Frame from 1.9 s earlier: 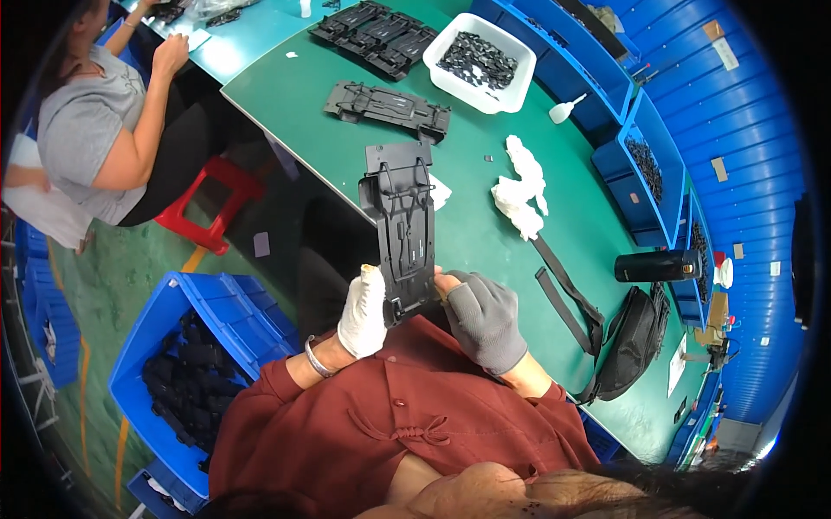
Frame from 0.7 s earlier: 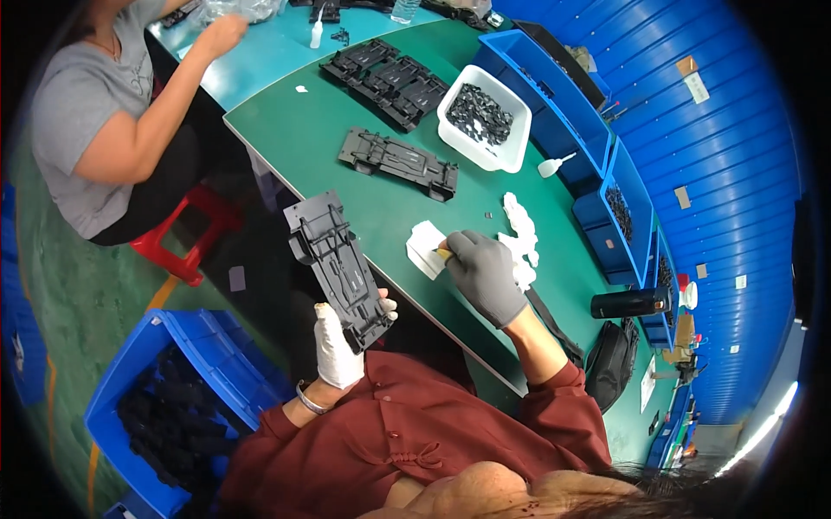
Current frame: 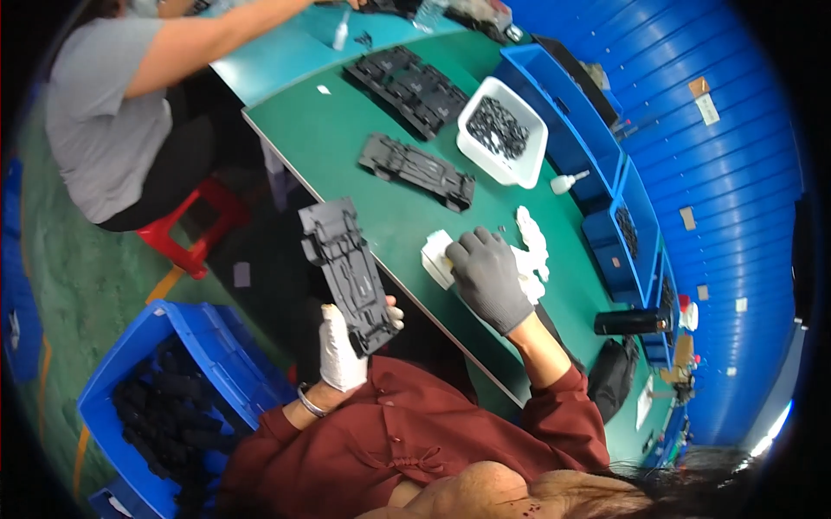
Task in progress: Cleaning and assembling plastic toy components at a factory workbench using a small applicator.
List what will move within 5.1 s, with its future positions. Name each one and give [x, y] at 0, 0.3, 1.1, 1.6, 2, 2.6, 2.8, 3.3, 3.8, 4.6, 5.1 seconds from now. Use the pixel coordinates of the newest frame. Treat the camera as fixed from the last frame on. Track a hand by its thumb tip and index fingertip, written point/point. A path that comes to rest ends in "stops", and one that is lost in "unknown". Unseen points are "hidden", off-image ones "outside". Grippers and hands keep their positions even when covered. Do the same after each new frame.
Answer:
black plastic toy car chassis: [348, 275] [346, 290] [365, 308] [407, 317] [406, 314] [405, 314] [406, 314] [408, 315] [411, 315] [420, 318] [434, 309]
left hand: [321, 303]/[378, 291] [317, 325]/[380, 303] [321, 325]/[392, 314] [365, 332]/[425, 328] [369, 335]/[421, 322] [374, 343]/[426, 339] [374, 346]/[427, 341] [377, 346]/[425, 342] [389, 352]/[421, 334] [393, 350]/[429, 345] [412, 353]/[443, 344]
right hand: [459, 266]/[459, 260] [456, 257]/[457, 255] [472, 310]/[470, 304] [458, 369]/[457, 360] [453, 369]/[452, 350] [447, 365]/[447, 356] [446, 365]/[445, 353] [447, 370]/[443, 350] [446, 365]/[444, 352] [444, 372]/[446, 358] [458, 362]/[462, 351]

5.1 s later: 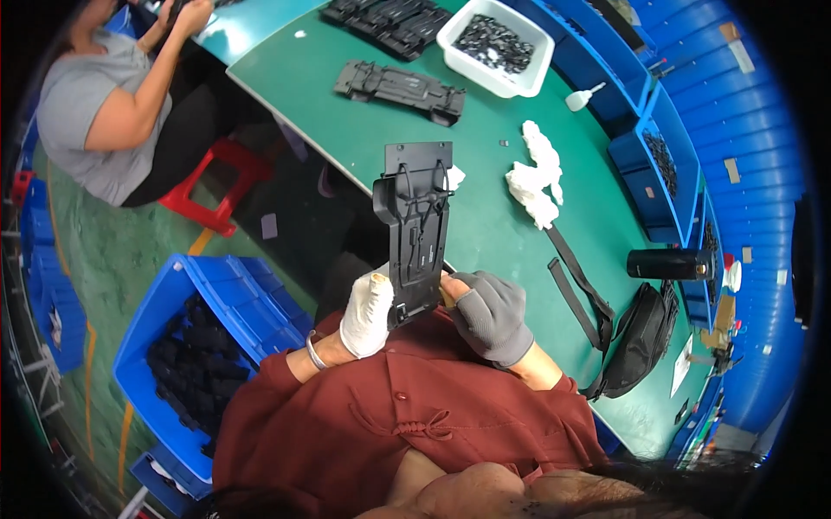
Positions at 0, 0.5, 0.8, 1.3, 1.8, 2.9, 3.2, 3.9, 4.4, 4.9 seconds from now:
black plastic toy car chassis: [417, 231] [461, 220] [459, 221] [454, 223] [459, 228] [452, 229] [445, 227] [415, 224] [417, 224] [425, 228]
left hand: [382, 278]/[434, 273] [417, 261]/[471, 265] [414, 258]/[469, 264] [412, 260]/[465, 265] [415, 266]/[463, 266] [415, 248]/[459, 270] [410, 250]/[453, 272] [377, 249]/[431, 265] [378, 258]/[434, 264] [388, 271]/[437, 267]
right hand: [451, 293]/[450, 279] [484, 292]/[492, 281] [487, 295]/[492, 278] [486, 294]/[486, 280] [482, 293]/[484, 284] [475, 301]/[475, 283] [475, 299]/[470, 280] [453, 288]/[450, 277] stops

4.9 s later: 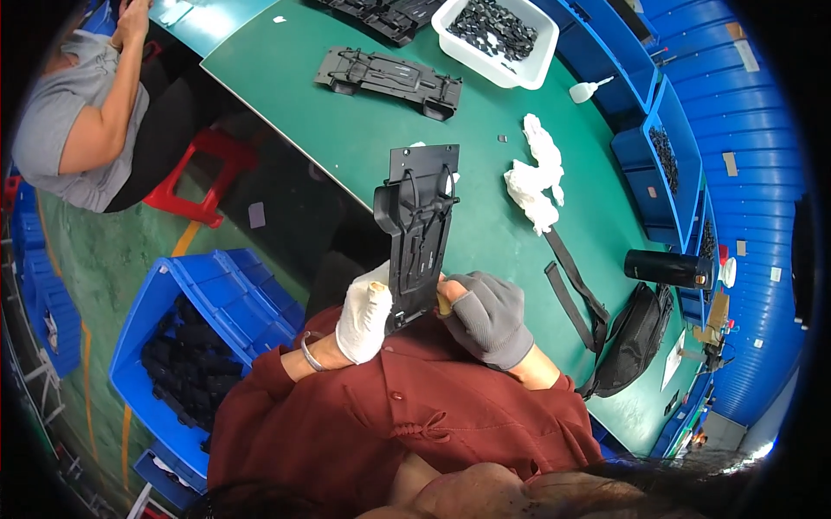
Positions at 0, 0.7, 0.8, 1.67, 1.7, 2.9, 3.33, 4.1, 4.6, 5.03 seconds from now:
black plastic toy car chassis: [418, 234] [419, 237] [420, 237] [389, 244] [389, 245] [320, 272] [325, 280] [325, 267] [333, 273] [340, 275]
left hand: [378, 286]/[430, 272] [379, 281]/[430, 278] [378, 278]/[431, 277] [339, 254]/[404, 252] [339, 256]/[404, 252] [280, 276]/[339, 272] [290, 277]/[340, 273] [305, 310]/[349, 288] [309, 316]/[353, 299] [316, 313]/[358, 312]
right hand: [449, 294]/[448, 284] [445, 307]/[446, 292] [445, 308]/[445, 291] [435, 310]/[433, 297] [434, 311]/[432, 297] [379, 292]/[366, 289] [374, 286]/[364, 292] [385, 315]/[371, 300] [387, 321]/[380, 309] [389, 327]/[385, 317]

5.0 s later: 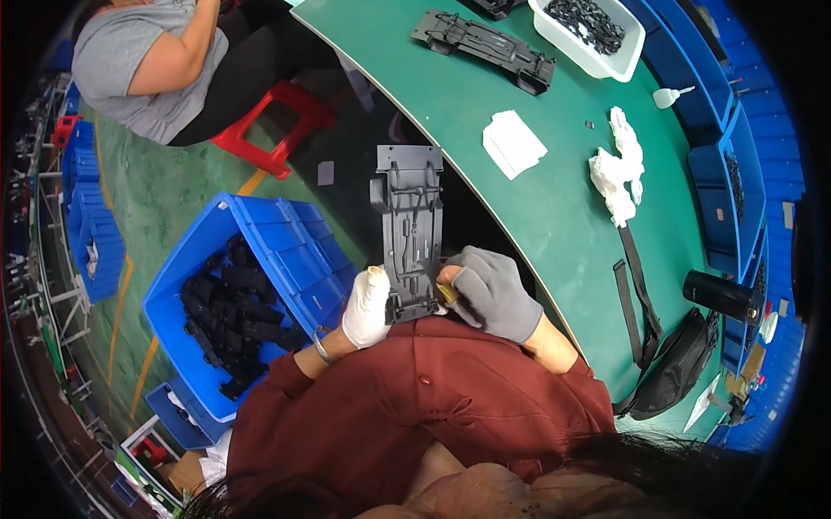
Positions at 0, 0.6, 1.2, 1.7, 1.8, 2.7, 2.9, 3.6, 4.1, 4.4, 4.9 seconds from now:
black plastic toy car chassis: [410, 231] [415, 235] [378, 215] [361, 250] [346, 270] [369, 261] [370, 255] [400, 228] [408, 233] [413, 232] [417, 229]
left hand: [379, 264]/[420, 275] [387, 273]/[413, 287] [355, 284]/[415, 231] [396, 305]/[410, 207] [414, 306]/[403, 199] [355, 237]/[396, 220] [370, 240]/[394, 222] [406, 264]/[403, 243] [407, 265]/[410, 235] [410, 270]/[416, 231] [412, 271]/[420, 237]
right hand: [451, 294]/[450, 280] [449, 301]/[452, 287] [453, 276]/[447, 249] [438, 257]/[421, 249] [435, 245]/[415, 240] [411, 198]/[393, 195] [420, 196]/[405, 179] [419, 256]/[416, 232] [416, 260]/[423, 241] stops

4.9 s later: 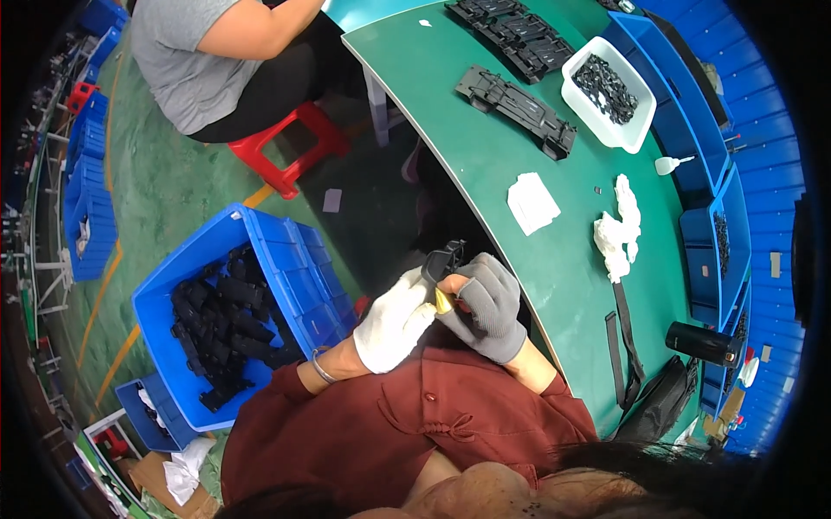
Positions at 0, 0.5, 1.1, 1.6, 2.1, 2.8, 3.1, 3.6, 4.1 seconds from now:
black plastic toy car chassis: [439, 270] [440, 269] [439, 266] [442, 265] [405, 286] [403, 284] [406, 294] [401, 291] [400, 254]
left hand: [427, 308]/[438, 277] [430, 308]/[439, 283] [430, 308]/[437, 293] [428, 306]/[434, 295] [405, 252]/[426, 265] [389, 234]/[445, 249] [380, 248]/[438, 284] [397, 216]/[429, 275] [384, 240]/[429, 222]
right hand: [437, 303]/[450, 285] [435, 308]/[448, 286] [437, 310]/[449, 286] [436, 306]/[449, 282] [432, 257]/[430, 230] [478, 261]/[472, 238] [499, 271]/[489, 251] [468, 287]/[462, 254] [452, 285]/[457, 263]

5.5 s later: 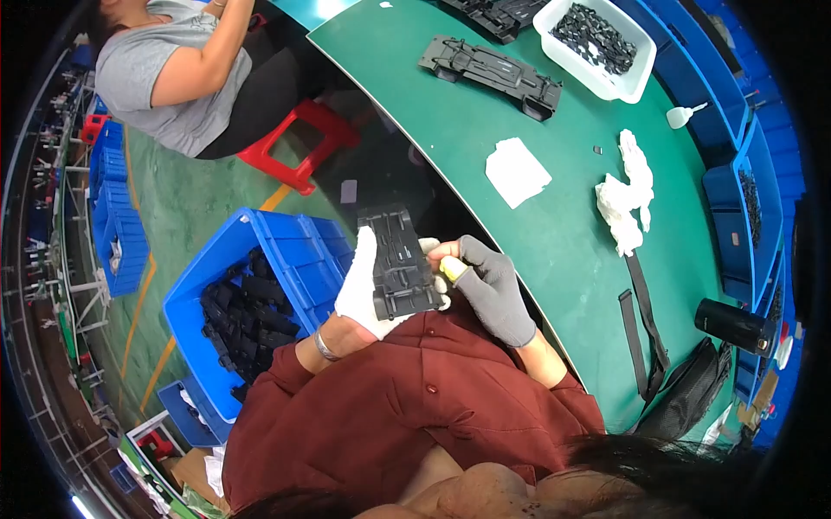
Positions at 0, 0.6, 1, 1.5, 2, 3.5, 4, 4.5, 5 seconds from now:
black plastic toy car chassis: [399, 262] [402, 270] [405, 279] [404, 276] [387, 271] [685, 272] stops
left hand: [365, 227]/[432, 240] [376, 231]/[442, 256] [373, 249]/[438, 270] [375, 252]/[435, 267] [357, 247]/[422, 260] [479, 262]/[500, 247] [430, 226]/[447, 206] [443, 201]/[461, 180] [480, 131]/[498, 98]
right hand: [447, 264]/[435, 262] [439, 286]/[439, 285] [439, 300]/[442, 297] [437, 304]/[442, 301] [425, 308]/[428, 299] [688, 302]/[702, 288] [633, 179]/[632, 169] [612, 154]/[615, 150] [606, 152]/[610, 147]

